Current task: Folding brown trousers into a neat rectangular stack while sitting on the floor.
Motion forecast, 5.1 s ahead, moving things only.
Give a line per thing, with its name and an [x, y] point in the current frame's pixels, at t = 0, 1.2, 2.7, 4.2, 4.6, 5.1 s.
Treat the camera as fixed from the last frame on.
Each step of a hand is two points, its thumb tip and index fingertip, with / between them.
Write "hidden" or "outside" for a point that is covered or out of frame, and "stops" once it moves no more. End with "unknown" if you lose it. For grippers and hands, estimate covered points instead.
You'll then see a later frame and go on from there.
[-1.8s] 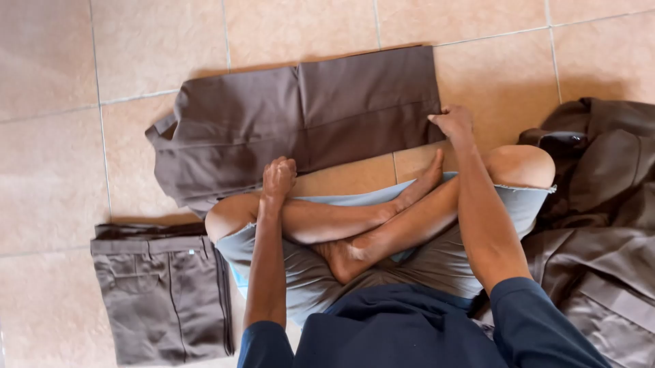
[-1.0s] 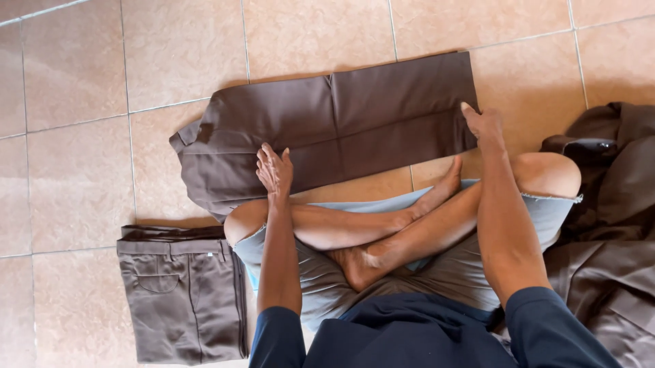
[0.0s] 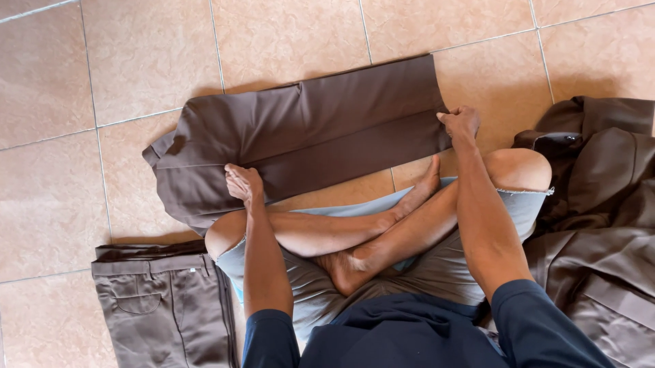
brown trousers: [299, 138] [294, 136] [303, 138] [324, 138] [303, 134] [294, 132]
left hand: [242, 172]/[230, 169] [297, 162]/[291, 141] [414, 143]/[397, 141] [306, 172]/[292, 163] [277, 179]/[262, 163] [309, 167]/[294, 145]
right hand: [440, 118]/[448, 118] [433, 113]/[455, 96] [450, 120]/[469, 116] [462, 111]/[472, 119] [424, 122]/[448, 115] [418, 103]/[432, 106]

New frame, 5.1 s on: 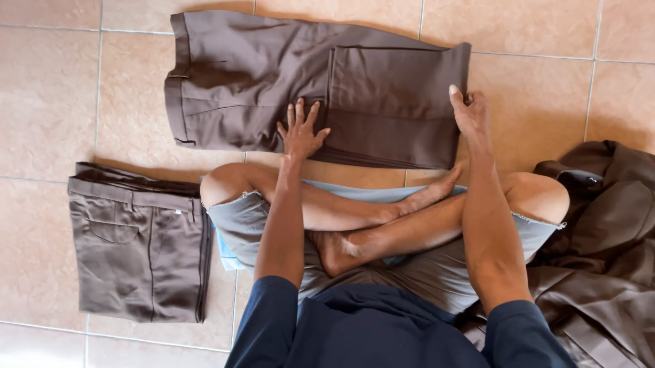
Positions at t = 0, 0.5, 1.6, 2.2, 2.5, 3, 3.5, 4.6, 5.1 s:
brown trousers: [319, 90] [316, 88] [303, 92] [330, 103] [359, 111] [293, 100] [326, 91] [356, 91] [357, 92]
left hand: [328, 131]/[317, 104] [346, 125]/[323, 117] [317, 122]/[318, 96] [340, 138]/[334, 122] [367, 149]/[362, 142] [330, 156]/[343, 144] [365, 147]/[373, 150] [305, 111]/[292, 117] [325, 83]/[314, 36]
right hand: [454, 87]/[466, 93] [458, 92]/[472, 100] [422, 101]/[441, 82] [481, 93]/[492, 91] [482, 61]/[493, 62] [322, 82]/[325, 87] [390, 104]/[403, 103] [387, 101]/[406, 78] [402, 46]/[401, 39]

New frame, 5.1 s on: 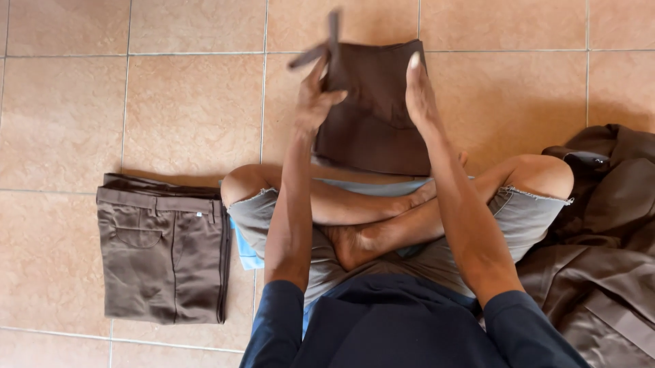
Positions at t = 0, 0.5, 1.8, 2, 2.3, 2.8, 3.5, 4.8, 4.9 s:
brown trousers: [372, 107] [386, 51] [377, 89] [378, 91] [379, 91] [393, 88] [386, 93] stops
left hand: [343, 99]/[333, 56] [431, 74]/[459, 43] [369, 152]/[369, 164] [365, 151]/[367, 158] [364, 162]/[363, 168] [335, 131]/[314, 131] [351, 174]/[342, 176] [348, 148]/[338, 163] [362, 159]/[357, 169]
right hand: [416, 65]/[414, 59] [522, 43]/[527, 5] [414, 112]/[418, 121] [415, 112]/[419, 118] [426, 120]/[428, 130] [430, 138]/[444, 139] [449, 82]/[463, 57] [409, 147]/[406, 144] [446, 99]/[457, 83]

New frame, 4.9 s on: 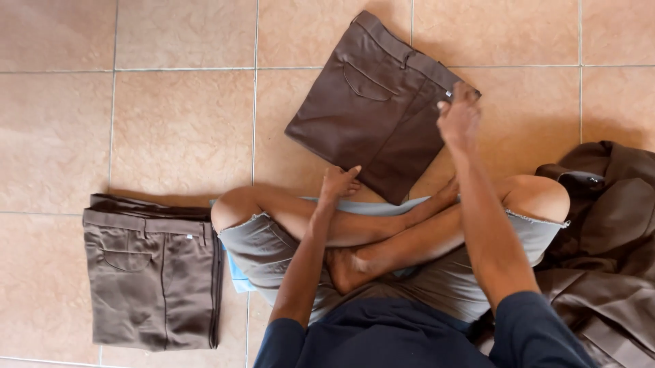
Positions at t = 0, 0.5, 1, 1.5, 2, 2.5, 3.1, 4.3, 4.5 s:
brown trousers: [381, 107] [347, 107] [350, 106] [355, 110] [366, 108] [369, 119] [374, 118] [88, 224] [42, 276]
left hand: [355, 171]/[351, 180] [296, 143]/[288, 146] [318, 148]/[305, 129] [311, 150]/[292, 133] [308, 138]/[291, 122] [313, 128]/[296, 122] [315, 135]/[297, 124] outside outside
right hand: [440, 109]/[450, 93] [414, 142]/[428, 139] [404, 142]/[410, 121] [404, 140]/[423, 126] [404, 141]/[421, 137] [423, 126]/[436, 127] [419, 129]/[429, 124] [43, 175]/outside outside

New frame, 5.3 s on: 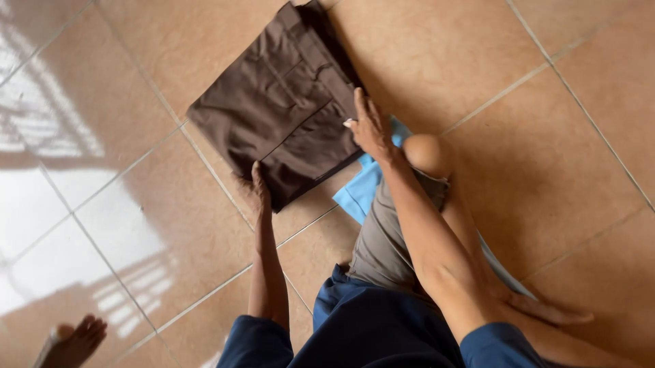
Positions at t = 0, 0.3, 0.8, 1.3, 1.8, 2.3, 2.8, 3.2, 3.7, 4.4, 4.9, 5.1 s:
brown trousers: [278, 110] [342, 180] stops
left hand: [257, 161]/[246, 165] [264, 159]/[223, 163] [482, 127]/[447, 90] outside outside outside outside outside outside [567, 298]/[563, 295] outside outside
right hand: [347, 122]/[357, 87] [363, 103]/[386, 70] [640, 173]/outside outside outside outside outside outside outside outside outside outside

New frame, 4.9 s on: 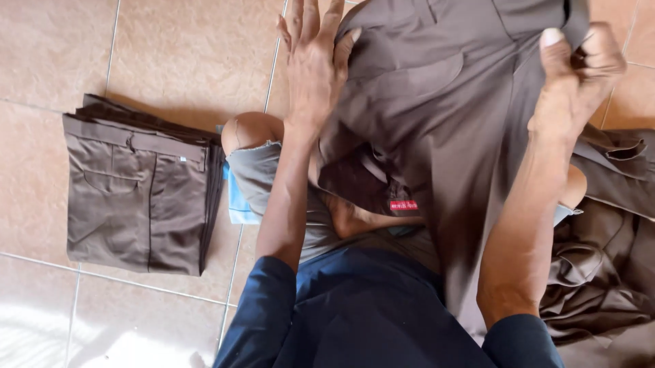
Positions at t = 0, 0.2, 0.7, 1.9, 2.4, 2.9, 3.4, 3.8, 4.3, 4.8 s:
brown trousers: [461, 112] [444, 103] [311, 152] [476, 122] [648, 125] [593, 167] [602, 212] [643, 243] outside [445, 52]
brown trousers: [604, 164] [562, 125] [462, 95] [584, 135] [613, 188] [636, 230] outside outside outside outside
left hand: [362, 39]/outside [419, 150]/[398, 69] [228, 121]/[228, 118] [470, 124]/[478, 97] outside [564, 192]/[551, 149] [598, 233]/[646, 197] [574, 284]/[636, 284] [620, 189]/[609, 121] [367, 16]/outside
right hand: [537, 38]/[566, 60] [442, 43]/[462, 56] [415, 87]/[416, 75] [499, 126]/[507, 118] outside [589, 218]/[608, 229] outside [632, 286]/outside [609, 127]/[642, 123] outside

